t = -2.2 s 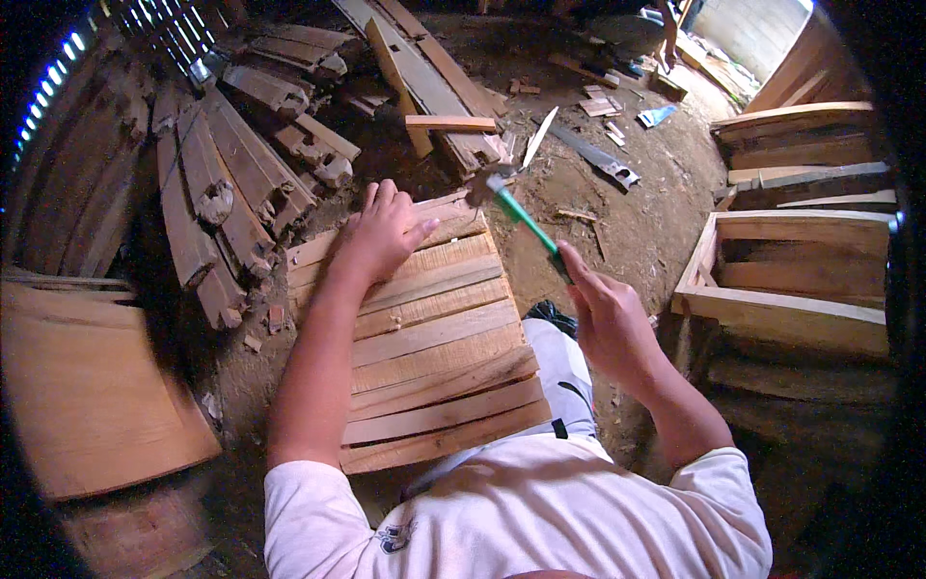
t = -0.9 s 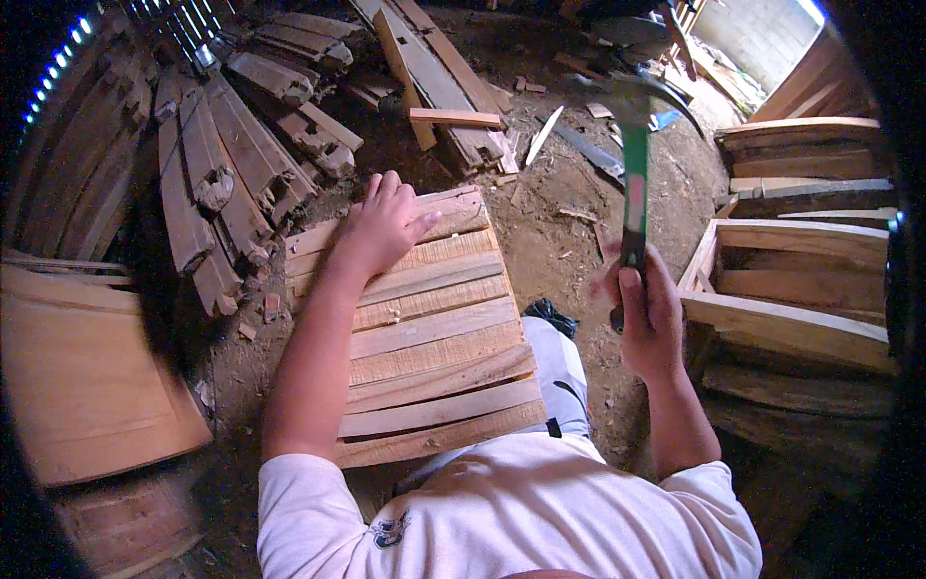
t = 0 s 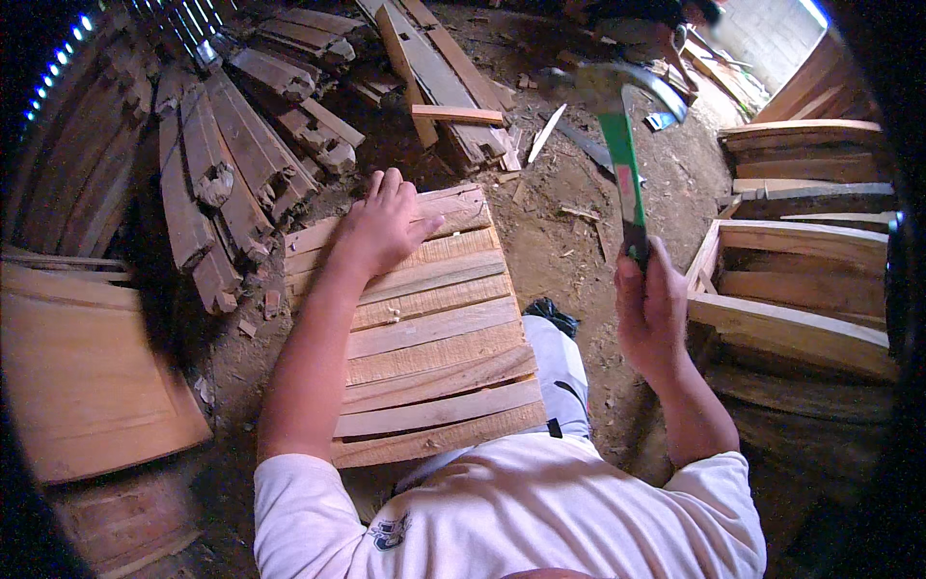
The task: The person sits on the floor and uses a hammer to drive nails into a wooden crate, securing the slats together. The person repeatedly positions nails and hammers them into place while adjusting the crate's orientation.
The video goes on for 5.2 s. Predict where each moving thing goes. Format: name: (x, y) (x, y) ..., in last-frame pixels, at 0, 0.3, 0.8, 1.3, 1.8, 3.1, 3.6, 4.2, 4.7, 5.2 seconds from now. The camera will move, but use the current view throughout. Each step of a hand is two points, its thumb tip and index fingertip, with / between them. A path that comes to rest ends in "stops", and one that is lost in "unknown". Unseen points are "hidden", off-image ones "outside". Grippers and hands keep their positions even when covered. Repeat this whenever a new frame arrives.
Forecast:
green-handled claw hammer: (625, 177) (623, 177) (544, 237) (611, 188) (541, 235) (645, 175) (543, 248) (578, 273) (591, 312) (584, 315)
slatted wooden crate: (420, 321) (417, 322) (415, 323) (417, 322) (418, 324) (422, 327) (423, 325) (377, 340) (361, 361) (377, 356)
loose wooden slat: (440, 437) (439, 438) (436, 439) (439, 439) (441, 441) (445, 446) (440, 448) (428, 456) (523, 391) hidden
left hand: (435, 220)/(402, 198) (435, 221)/(402, 200) (438, 222)/(405, 201) (435, 223)/(403, 198) (431, 222)/(403, 198) (427, 203)/(409, 200) (429, 204)/(408, 196) (408, 209)/(400, 196) (361, 200)/(358, 174) (443, 224)/(469, 205)
right hand: (610, 267)/(623, 268) (616, 265)/(626, 266) (589, 279)/(599, 282) (609, 269)/(616, 274) (592, 280)/(601, 277) (612, 261)/(625, 265) (585, 288)/(600, 290) (573, 310)/(573, 327) (590, 335)/(599, 334) (578, 336)/(595, 329)

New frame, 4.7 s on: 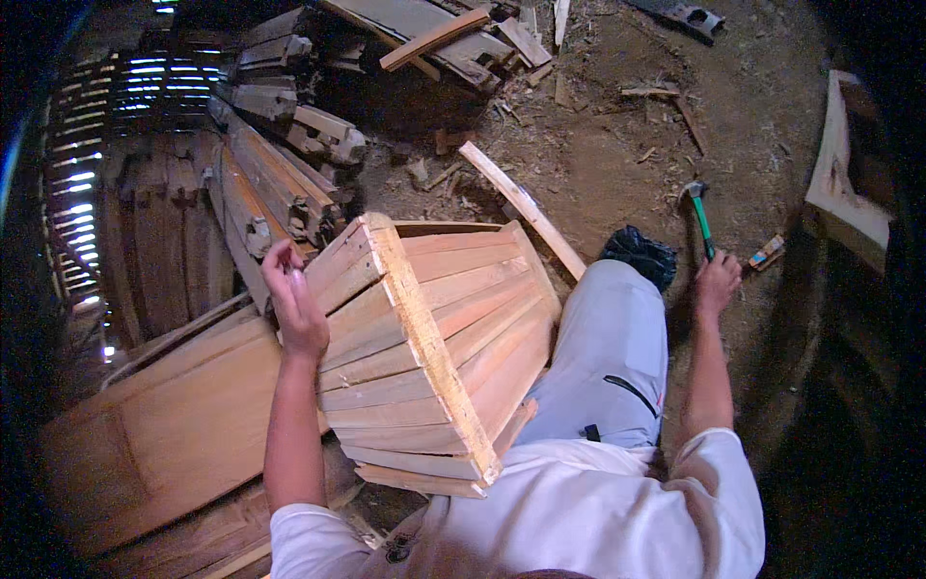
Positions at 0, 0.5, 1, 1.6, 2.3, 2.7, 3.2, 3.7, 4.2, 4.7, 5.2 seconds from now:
green-handled claw hammer: (703, 224) (696, 227) (694, 228) (696, 230) (696, 229) (696, 228) (696, 227) (705, 217) (643, 200) (310, 318) (317, 310)
slatted wooden crate: (427, 347) (437, 344) (437, 341) (441, 300) stops
small metal nail: hidden hidden (398, 264) (396, 266) (396, 265) (397, 265) (368, 261) (285, 418) (292, 377) (302, 335) (289, 304)
left hand: (296, 273)/(286, 246) (340, 292)/(366, 248) (382, 267)/(335, 185) (383, 271)/(327, 201) (383, 272)/(323, 205) (382, 270)/(323, 197) (352, 271)/(296, 213) (281, 428)/(253, 426) (314, 394)/(306, 389) (294, 338)/(291, 331) (283, 312)/(282, 300)
right hand: (705, 257)/(716, 254) (692, 257)/(712, 246) (692, 257)/(711, 247) (694, 261)/(712, 250) (695, 260)/(712, 250) (695, 260)/(711, 249) (695, 259)/(712, 247) (711, 251)/(720, 250) (640, 288)/(663, 278) (354, 342)/(316, 315) (384, 345)/(322, 313)

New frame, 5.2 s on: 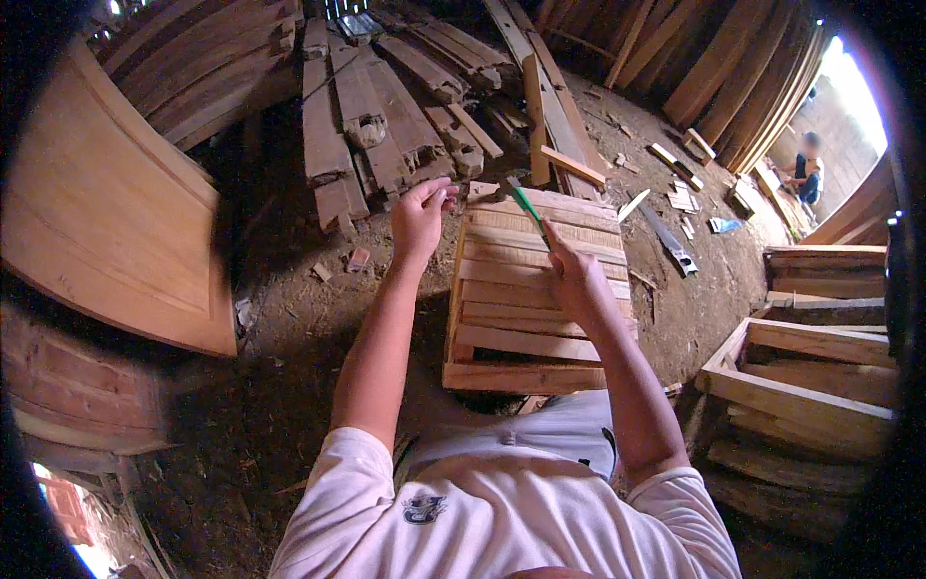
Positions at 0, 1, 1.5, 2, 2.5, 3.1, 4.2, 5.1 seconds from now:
green-handled claw hammer: (531, 214) (530, 213) (533, 211) (567, 206) (564, 207) (571, 208) (585, 205) (591, 225)
small metal nail: (456, 190) (477, 187) (477, 186) (477, 184) (480, 185) (464, 167) hidden hidden
loose wooden slat: (530, 376) (530, 376) (530, 376) (530, 376) (530, 376) (530, 376) (530, 376) (572, 391)
left hand: (443, 188)/(447, 181) (473, 188)/(472, 182) (474, 186)/(469, 182) (475, 182)/(471, 177) (479, 184)/(475, 176) (460, 163)/(456, 161) (468, 412)/(466, 408) (506, 421)/(508, 414)
right hand: (549, 273)/(547, 218) (552, 267)/(546, 226) (555, 263)/(553, 220) (575, 245)/(577, 219) (573, 246)/(574, 217) (581, 246)/(582, 222) (594, 237)/(597, 219) (598, 236)/(591, 217)

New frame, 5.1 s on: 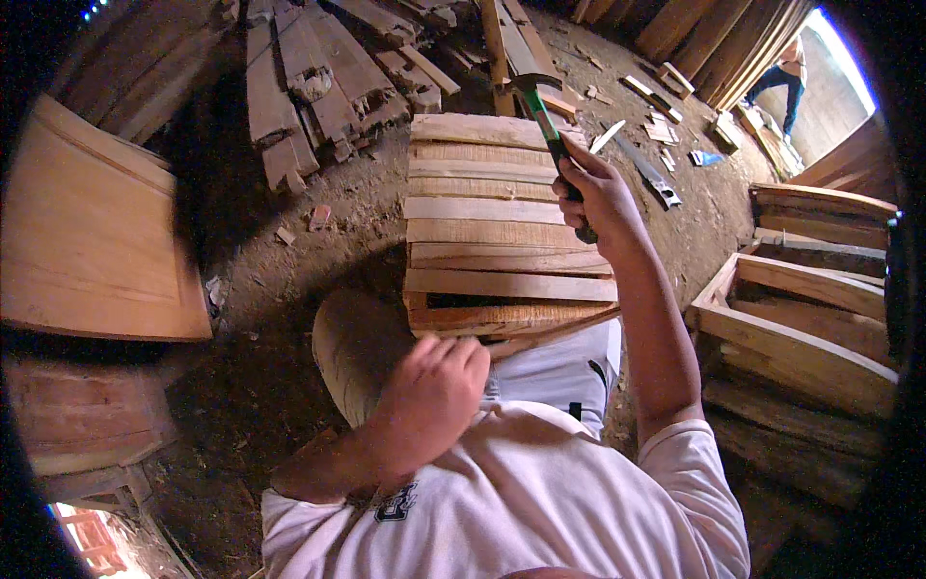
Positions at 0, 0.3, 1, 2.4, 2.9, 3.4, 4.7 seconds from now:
green-handled claw hammer: (556, 148) (558, 135) (506, 149) stops
loose wooden slat: (547, 336) (519, 283) (503, 286) stops
left hand: (475, 374)/(477, 366) (471, 303)/(470, 286) (376, 130)/(376, 131) (423, 121)/(417, 117) stops
right hand: (563, 159)/(556, 140) (564, 165)/(562, 135) (519, 185)/(517, 160) (519, 191)/(517, 164) (519, 194)/(518, 167) stops

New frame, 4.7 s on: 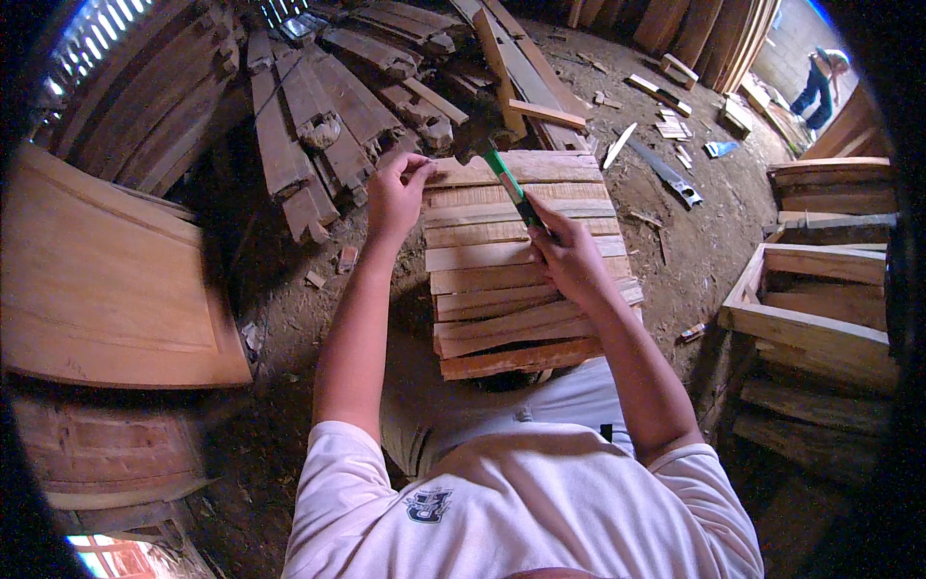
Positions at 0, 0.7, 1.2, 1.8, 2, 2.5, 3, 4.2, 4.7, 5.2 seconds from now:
green-handled claw hammer: (511, 185) (511, 187) (484, 165) (477, 166) (468, 144) (471, 158) (470, 158) (478, 169) (471, 133) (464, 161)
left hand: (432, 164)/(427, 163) (434, 174)/(436, 170) (435, 174)/(432, 178) (438, 175)/(435, 175) (434, 175)/(432, 175) (437, 176)/(435, 178) (437, 175)/(434, 179) (439, 187)/(433, 170) (441, 186)/(446, 174) (437, 186)/(441, 175)
right hand: (530, 234)/(525, 199) (528, 231)/(521, 198) (522, 216)/(505, 171) (524, 213)/(503, 170) (520, 213)/(500, 161) (522, 218)/(502, 171) (518, 219)/(501, 166) (520, 221)/(499, 172) (527, 219)/(503, 158) (530, 223)/(500, 168)

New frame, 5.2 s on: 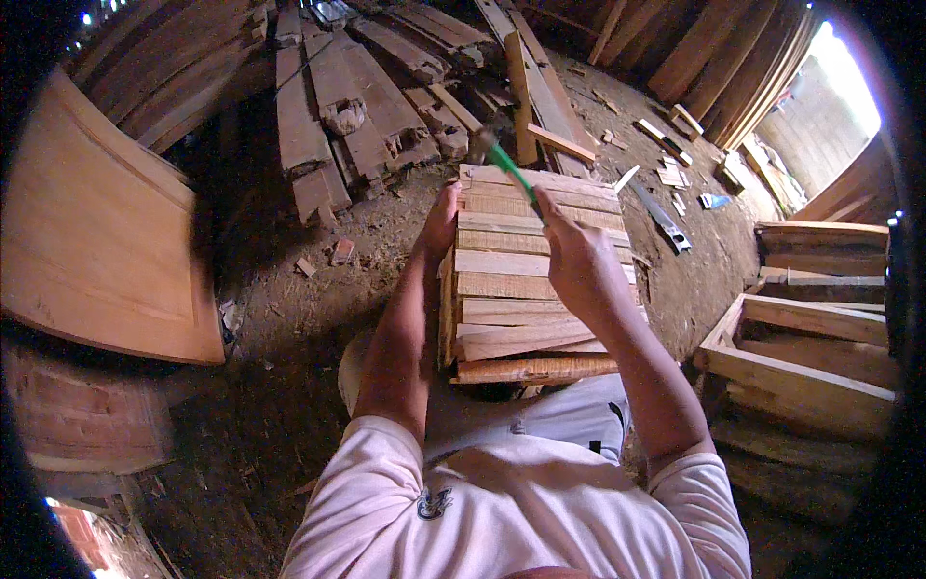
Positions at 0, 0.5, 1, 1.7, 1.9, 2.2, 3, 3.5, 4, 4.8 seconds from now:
green-handled claw hammer: (512, 172) (519, 163) (525, 198) (562, 146) (526, 183) (526, 200) (526, 196) (552, 161) (563, 151) (551, 172)
left hand: (463, 192)/(466, 183) (463, 190)/(471, 184) (445, 181)/(460, 182) (482, 271)/(477, 239) (482, 263)/(477, 234) (483, 267)/(470, 226) stops
right hand: (561, 242)/(545, 186) (551, 253)/(546, 194) (548, 256)/(550, 244) (580, 225)/(583, 204) (568, 235)/(570, 218) (570, 244)/(568, 225) (563, 249)/(564, 231) (579, 227)/(582, 196) (573, 233)/(576, 204) (577, 237)/(580, 206)

